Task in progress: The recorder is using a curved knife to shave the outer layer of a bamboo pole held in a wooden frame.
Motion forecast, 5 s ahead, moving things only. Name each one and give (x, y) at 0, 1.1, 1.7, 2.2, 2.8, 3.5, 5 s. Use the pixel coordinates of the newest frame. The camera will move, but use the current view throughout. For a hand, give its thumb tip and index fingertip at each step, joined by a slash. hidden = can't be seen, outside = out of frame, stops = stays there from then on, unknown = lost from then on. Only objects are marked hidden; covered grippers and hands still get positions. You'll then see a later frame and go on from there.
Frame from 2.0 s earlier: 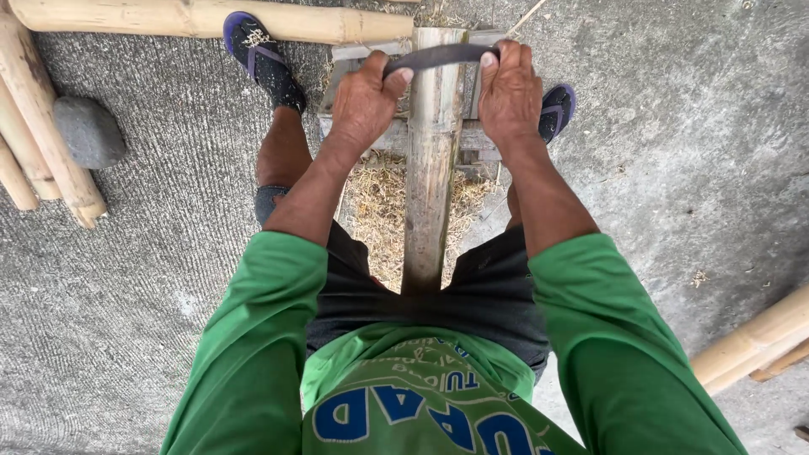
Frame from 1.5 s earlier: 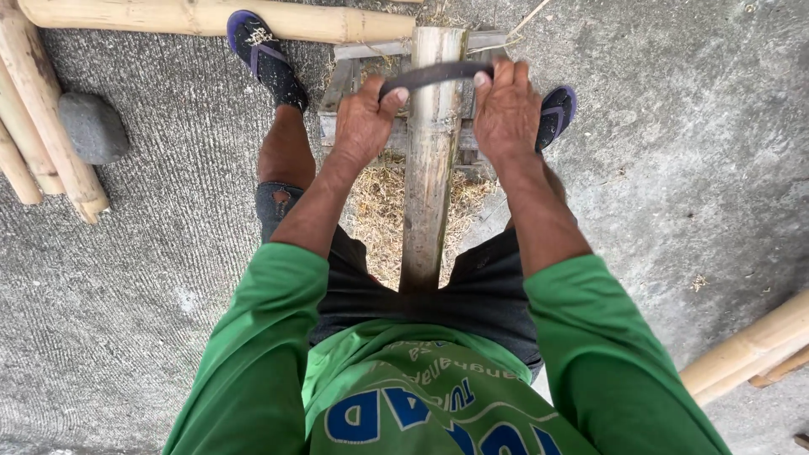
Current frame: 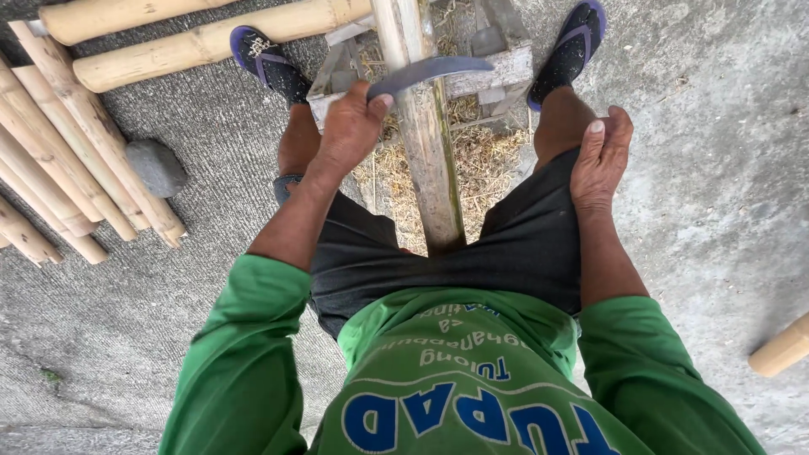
curved knife: (417, 72) (409, 84) (408, 82) (393, 59) (424, 104) (411, 69) (404, 67)
left hand: (381, 91)/(378, 93) (374, 101)/(366, 107) (372, 99)/(364, 101) (374, 97)/(367, 103) (395, 106)/(388, 115) (386, 88)/(384, 95) (385, 84)/(385, 89)
right hand: (596, 124)/(611, 110) (592, 123)/(606, 112) (588, 123)/(603, 111) (589, 123)/(601, 111) (593, 122)/(604, 111) (599, 119)/(610, 108) (447, 35)/(459, 35)

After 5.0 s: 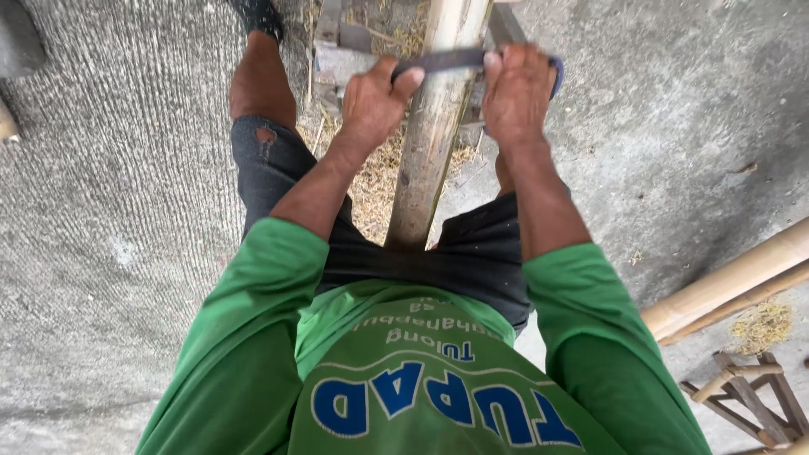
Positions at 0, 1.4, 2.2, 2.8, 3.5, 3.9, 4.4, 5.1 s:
curved knife: (437, 62) (421, 137) (442, 39) (451, 28) (450, 53) (450, 19) (449, 36) (439, 52)
left hand: (416, 72)/(407, 75) (408, 133)/(390, 143) (419, 56)/(402, 63) (430, 50)/(409, 56) (426, 60)/(402, 63) (429, 34)/(407, 46) (425, 51)/(409, 59) (420, 55)/(409, 59)
right hand: (491, 48)/(497, 53) (465, 122)/(478, 121) (489, 37)/(498, 41) (492, 35)/(498, 41) (488, 59)/(496, 59) (490, 29)/(506, 25) (491, 44)/(500, 46) (485, 46)/(503, 42)

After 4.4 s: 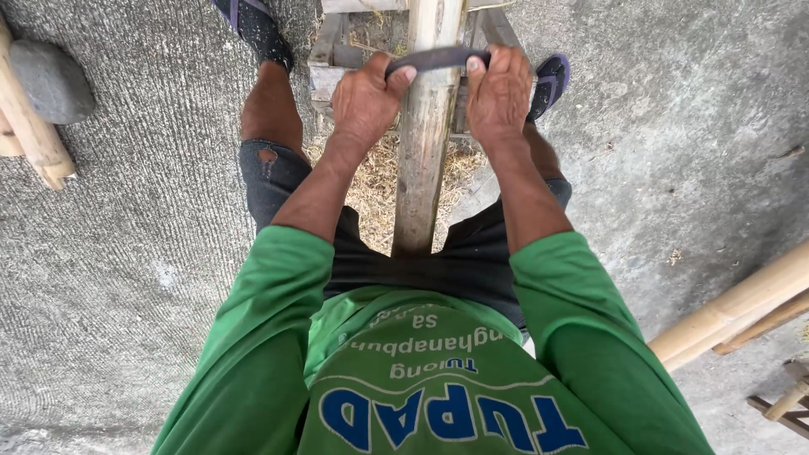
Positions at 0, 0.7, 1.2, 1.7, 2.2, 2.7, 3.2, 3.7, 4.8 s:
curved knife: (430, 59) (421, 75) (426, 64) (423, 72) (414, 112) (417, 65) (419, 91) (410, 103) (360, 32)
left hand: (406, 76)/(393, 84) (402, 80)/(393, 84) (405, 85)/(394, 96) (404, 90)/(395, 97) (400, 118)/(391, 126) (402, 86)/(398, 94) (403, 89)/(390, 96) (394, 120)/(379, 115) (351, 80)/(358, 95)
right hand: (472, 63)/(482, 64) (464, 66)/(484, 60) (467, 66)/(485, 66) (459, 67)/(482, 55) (454, 99)/(476, 90) (459, 58)/(480, 52) (463, 71)/(480, 65) (450, 108)/(467, 101) outside

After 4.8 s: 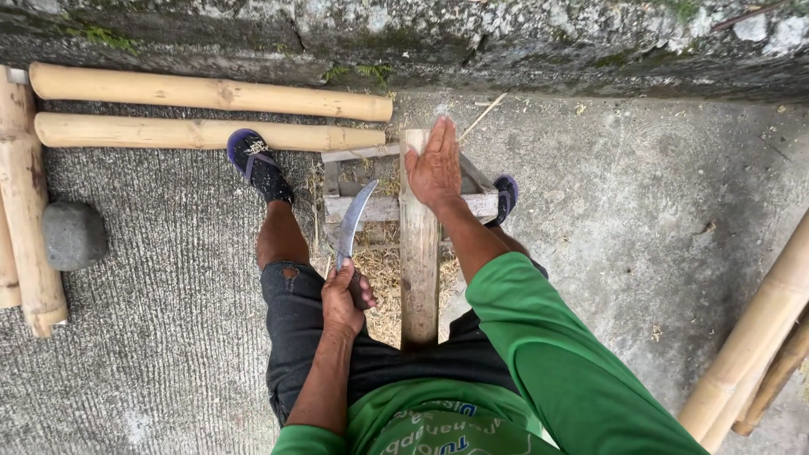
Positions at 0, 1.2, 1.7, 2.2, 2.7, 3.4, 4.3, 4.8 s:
curved knife: (350, 225) (353, 248) (345, 238) (396, 165) (403, 156) (396, 236) (401, 216) (402, 205)
left hand: (346, 261)/(352, 270) (352, 276)/(354, 282) (342, 268)/(349, 275) (380, 179)/(378, 192) (399, 167)/(384, 172) (391, 244)/(382, 251) (394, 217)/(384, 224) (394, 212)/(386, 224)
right hand: (406, 151)/(439, 117) (415, 286)/(427, 247) (402, 215)/(421, 171) (442, 151)/(451, 123) (444, 149)/(454, 148) (435, 227)/(446, 227) (440, 209)/(450, 208) (440, 195)/(453, 191)

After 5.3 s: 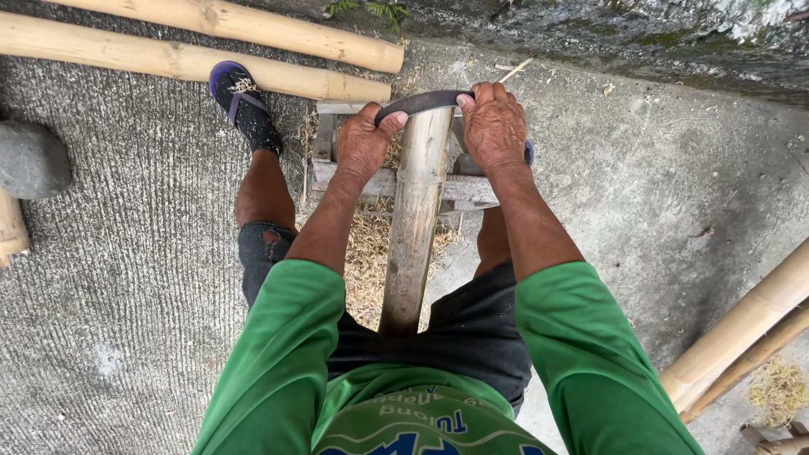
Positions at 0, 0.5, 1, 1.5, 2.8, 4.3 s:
curved knife: (417, 102) (416, 109) (410, 117) (412, 123) (429, 98) (419, 114)
left hand: (404, 122)/(395, 133) (406, 121)/(393, 131) (401, 130)/(389, 143) (404, 139)/(391, 148) (402, 111)/(396, 117) (404, 110)/(396, 124)
right hand: (461, 103)/(474, 100) (461, 108)/(472, 107) (454, 118)/(464, 120) (457, 128)/(467, 130) (484, 110)/(473, 102) (481, 99)/(511, 67)

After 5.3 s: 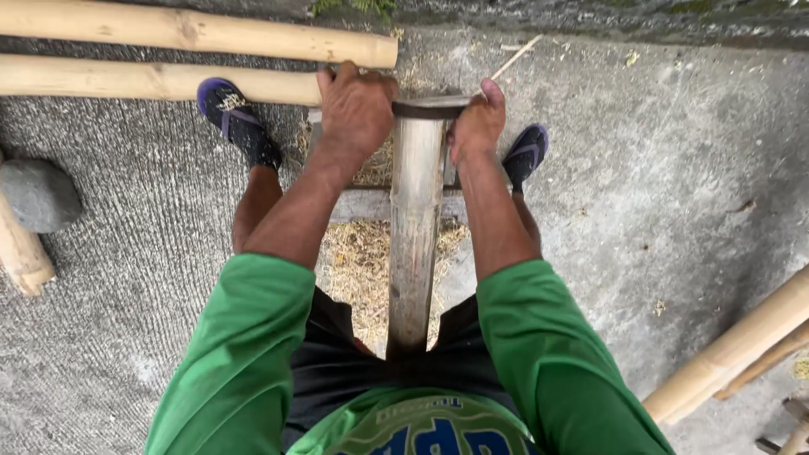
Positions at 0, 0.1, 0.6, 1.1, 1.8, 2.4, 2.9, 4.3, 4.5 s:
curved knife: (420, 111) (405, 102) (309, 157) (393, 137) (399, 192) (397, 199) (394, 204) (390, 212) (395, 194)
left hand: (394, 108)/(390, 116) (355, 99)/(365, 100) (316, 205)/(320, 213) (370, 157)/(359, 163) (377, 206)/(365, 205) (374, 214)/(366, 215) (378, 218)/(365, 225) (374, 224)/(367, 226) (377, 212)/(369, 214)
right hand: (479, 101)/(483, 80) (480, 101)/(505, 93) (391, 195)/(407, 154) (453, 145)/(464, 107) (436, 184)/(446, 172) (436, 200)/(447, 188) (435, 204)/(447, 192) (431, 215)/(450, 195) (437, 194)/(452, 182)

